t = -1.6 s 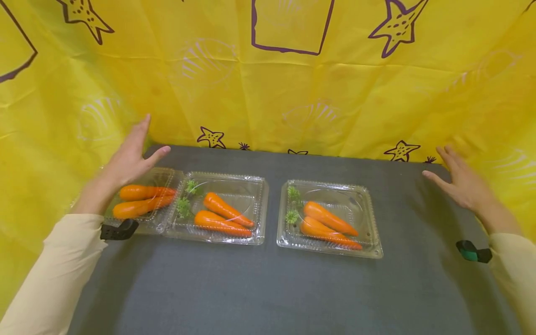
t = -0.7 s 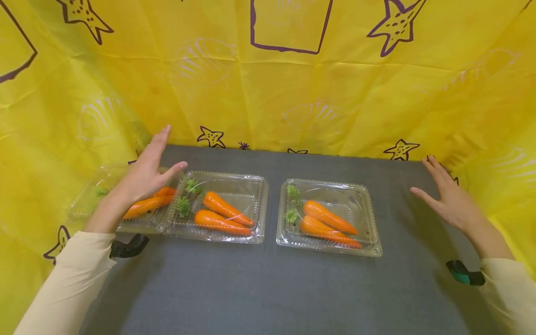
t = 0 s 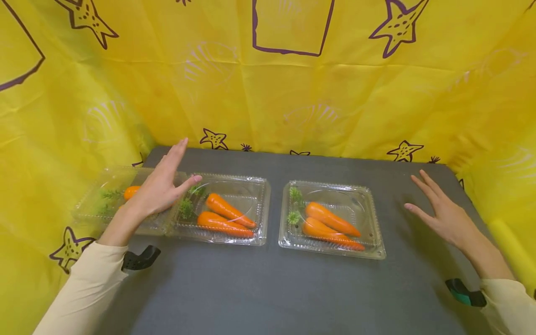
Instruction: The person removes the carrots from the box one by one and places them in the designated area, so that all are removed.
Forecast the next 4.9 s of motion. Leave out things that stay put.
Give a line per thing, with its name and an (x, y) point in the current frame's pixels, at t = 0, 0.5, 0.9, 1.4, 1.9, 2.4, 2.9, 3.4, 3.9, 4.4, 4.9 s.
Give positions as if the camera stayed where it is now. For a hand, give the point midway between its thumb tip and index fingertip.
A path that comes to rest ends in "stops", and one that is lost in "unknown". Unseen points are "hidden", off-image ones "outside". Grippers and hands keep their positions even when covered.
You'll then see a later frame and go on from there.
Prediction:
left hand: (189, 158) (208, 169) (217, 177) (230, 192) (248, 200) (271, 211) (288, 222) (300, 229) (303, 232) (298, 230) (295, 228)
right hand: (411, 191) (400, 203) (396, 209) (389, 219) (380, 226) (377, 230) (374, 232) (372, 235) (363, 236) stops

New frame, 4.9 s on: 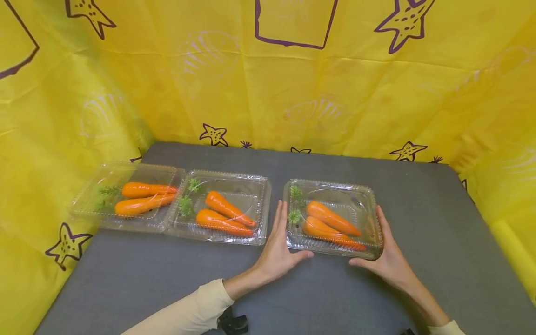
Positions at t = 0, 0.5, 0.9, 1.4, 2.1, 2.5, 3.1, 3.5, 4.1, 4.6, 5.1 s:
left hand: (297, 228) (296, 229) (297, 228) (296, 229) (294, 227) (289, 226) (286, 225) stops

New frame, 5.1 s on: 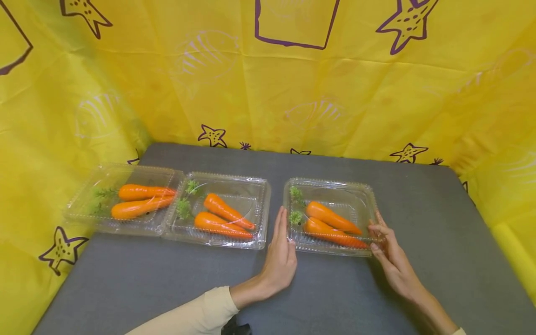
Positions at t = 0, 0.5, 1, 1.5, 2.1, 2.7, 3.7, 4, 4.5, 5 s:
clear plastic clamshell box: (332, 216) (331, 216) (332, 216) (332, 216) (335, 214) (337, 214) (338, 213) (338, 212) (338, 209) (336, 203)
right hand: (371, 240) (370, 238) (371, 239) (372, 238) (378, 231) (385, 223) (394, 205) (392, 198) (390, 181) (383, 166)

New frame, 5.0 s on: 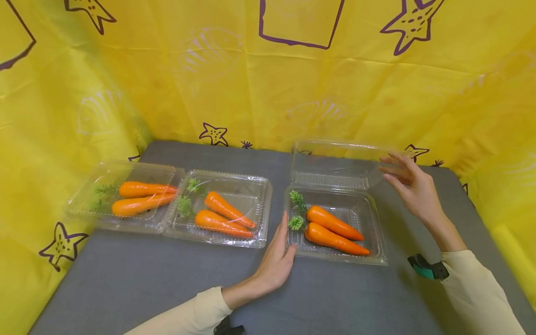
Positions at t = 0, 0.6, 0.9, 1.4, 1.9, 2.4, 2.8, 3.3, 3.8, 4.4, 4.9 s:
clear plastic clamshell box: (338, 203) (336, 195) (334, 193) (332, 193) (332, 200) (332, 205) stops
right hand: (385, 167) (376, 153) (370, 152) (363, 152) (357, 165) (357, 172) (359, 171) (367, 162) (358, 165) (334, 186) (322, 202)

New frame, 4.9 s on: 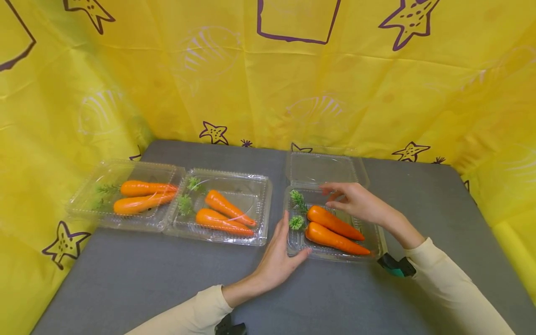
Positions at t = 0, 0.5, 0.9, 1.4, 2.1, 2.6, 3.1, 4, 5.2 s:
orange carrot with green top: (332, 222) (332, 222) (332, 222) (332, 221) (332, 218) (334, 209) (353, 186) (382, 164) (376, 167)
right hand: (322, 199) (321, 210) (321, 217) (321, 218) (321, 212) (325, 204) (348, 179) (381, 151) (377, 156)

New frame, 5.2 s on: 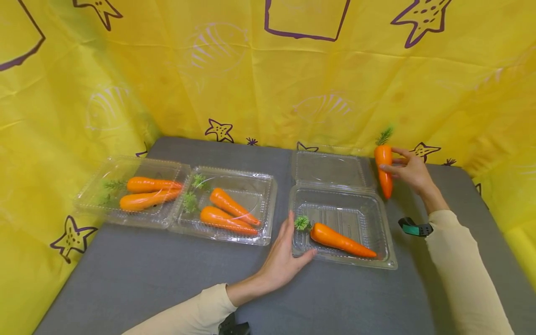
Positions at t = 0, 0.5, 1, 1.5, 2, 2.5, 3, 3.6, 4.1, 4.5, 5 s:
right hand: (386, 157) (382, 163) (381, 165) (383, 168) (386, 165) (394, 156) (383, 155) (355, 174) (336, 202) (326, 220) (320, 233)

